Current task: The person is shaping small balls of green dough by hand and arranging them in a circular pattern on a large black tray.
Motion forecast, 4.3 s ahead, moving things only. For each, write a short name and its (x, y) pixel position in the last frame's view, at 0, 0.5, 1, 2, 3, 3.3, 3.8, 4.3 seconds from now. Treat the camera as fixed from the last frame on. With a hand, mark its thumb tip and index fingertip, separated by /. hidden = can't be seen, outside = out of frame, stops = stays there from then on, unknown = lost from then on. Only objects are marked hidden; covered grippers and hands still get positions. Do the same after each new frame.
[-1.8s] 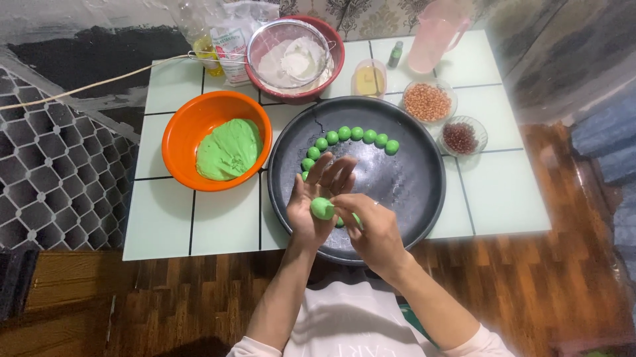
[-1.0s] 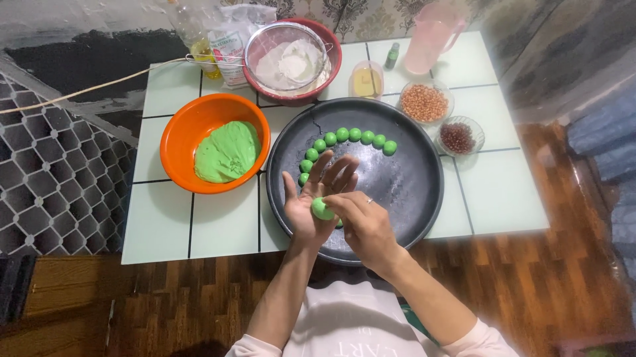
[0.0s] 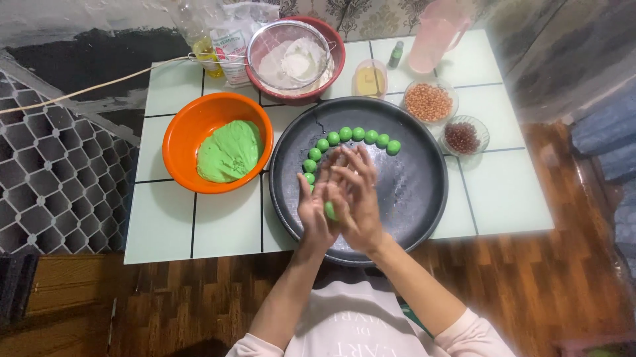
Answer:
green dough ball: (331, 210) hidden hidden hidden hidden (361, 203) (346, 215) (344, 223)
left hand: (293, 174)/(334, 151) (293, 171)/(327, 141) (320, 183)/(371, 165) (317, 178)/(357, 159) (317, 163)/(355, 139) (305, 172)/(349, 154) (286, 173)/(331, 140) (286, 171)/(332, 139)
right hand: (334, 191)/(330, 167) (311, 246)/(308, 181) (299, 235)/(308, 173) (343, 200)/(358, 145) (325, 255)/(318, 192) (339, 203)/(347, 148) (326, 232)/(329, 173) (314, 237)/(320, 179)

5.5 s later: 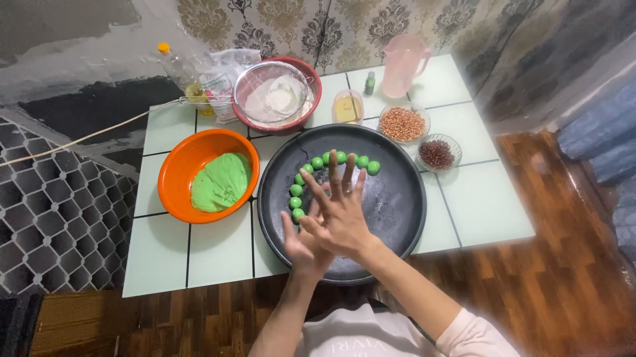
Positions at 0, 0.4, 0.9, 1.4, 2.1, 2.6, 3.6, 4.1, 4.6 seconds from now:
green dough ball: hidden hidden (319, 225) (317, 231) (305, 208) (311, 207) (348, 198) (345, 201) (348, 203)
left hand: (276, 210)/(318, 186) (251, 207)/(288, 171) (257, 202)/(295, 170) (263, 197)/(304, 164) (272, 183)/(305, 163) (269, 183)/(300, 162) (359, 217)/(347, 175) (358, 222)/(351, 181) (359, 225)/(349, 183)
right hand: (295, 219)/(299, 171) (287, 223)/(289, 174) (294, 227)/(295, 178) (294, 238)/(296, 191) (315, 216)/(306, 204) (313, 223)/(311, 195) (353, 205)/(361, 178) (351, 210)/(352, 186) (358, 208)/(352, 190)

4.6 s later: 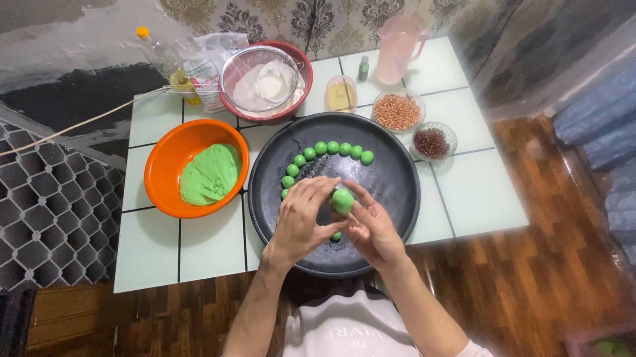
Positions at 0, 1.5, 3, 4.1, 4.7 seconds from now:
green dough ball: (342, 200) (351, 218) (353, 231) (348, 231) (347, 231)
left hand: (353, 224)/(342, 180) (319, 235)/(313, 213) (349, 239)/(343, 228) (311, 236)/(307, 227) (310, 235)/(308, 227)
right hand: (353, 206)/(346, 185) (342, 228)/(350, 210) (358, 239)/(357, 226) (347, 241)/(348, 227) (345, 239)/(344, 228)

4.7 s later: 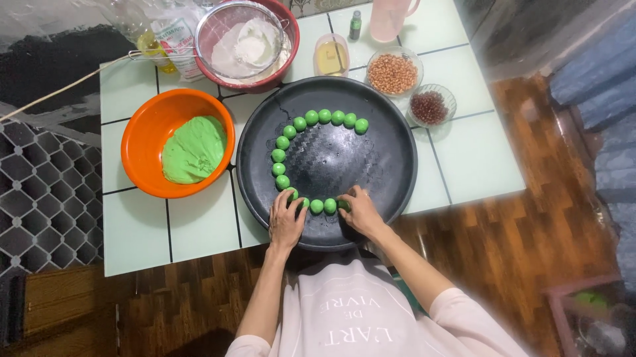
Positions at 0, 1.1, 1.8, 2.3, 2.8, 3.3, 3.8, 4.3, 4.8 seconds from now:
left hand: (305, 209)/(302, 200) (226, 162)/(210, 148) (216, 173)/(208, 158) (213, 170)/(213, 159) (203, 161)/(201, 150) (207, 167)/(213, 162) (209, 172)/(200, 166) (206, 174)/(210, 175) (186, 157)/(184, 165)
right hand: (340, 211)/(339, 200) (385, 203)/(381, 190) (324, 188)/(309, 173) (244, 182)/(224, 170) (229, 172)/(220, 175) stops

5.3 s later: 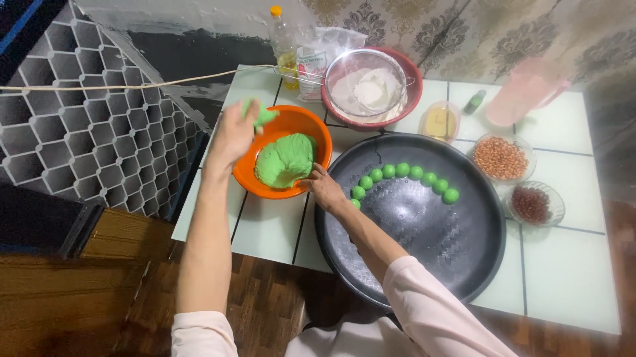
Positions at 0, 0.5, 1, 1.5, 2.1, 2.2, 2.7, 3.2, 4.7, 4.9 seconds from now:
small piece of green dough: (260, 115) (274, 142) (344, 167) (416, 192) (502, 197) (454, 214) (466, 214) (425, 209) (455, 216) (436, 205)
left hand: (257, 98)/(267, 122) (254, 131)/(281, 132) (367, 187)/(370, 194) (351, 165)/(411, 177) (366, 198)/(413, 191) (367, 197)/(418, 194) (365, 223)/(411, 209) (452, 306)/(434, 225) (468, 295)/(453, 211) (461, 243)/(462, 191)
right hand: (306, 192)/(301, 185) (320, 165)/(313, 152) (358, 204)/(344, 175) (404, 198)/(413, 174) (518, 192)/(521, 173) (460, 208)/(465, 185) (466, 210)/(473, 193) (431, 194)/(441, 178) (510, 203)/(500, 161) (487, 218)/(463, 167)

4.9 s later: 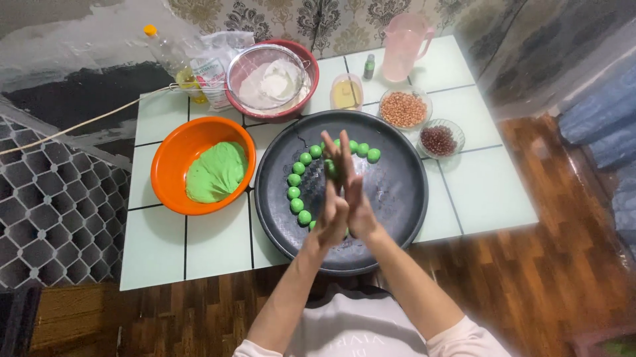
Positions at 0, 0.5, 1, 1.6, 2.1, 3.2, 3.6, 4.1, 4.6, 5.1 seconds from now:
small piece of green dough: (331, 167) (326, 163) (353, 163) (339, 168) hidden hidden (305, 180) (315, 181) (327, 182) (370, 150)
left hand: (352, 190)/(350, 147) (335, 199)/(337, 152) (381, 235)/(357, 166) (366, 248)/(351, 158) (381, 268)/(350, 177) (351, 191)/(356, 157) (292, 171)/(315, 179) (283, 176)/(343, 175) (280, 184)/(328, 156) (263, 182)/(339, 165)
right hand: (370, 162)/(347, 126) (373, 151)/(356, 108) (387, 134)/(377, 93) (346, 147)/(369, 109) (359, 144)/(384, 110) (384, 117)/(398, 96) (353, 140)/(346, 128) (316, 200)/(318, 162) (329, 172)/(320, 152) (366, 148)/(367, 126)

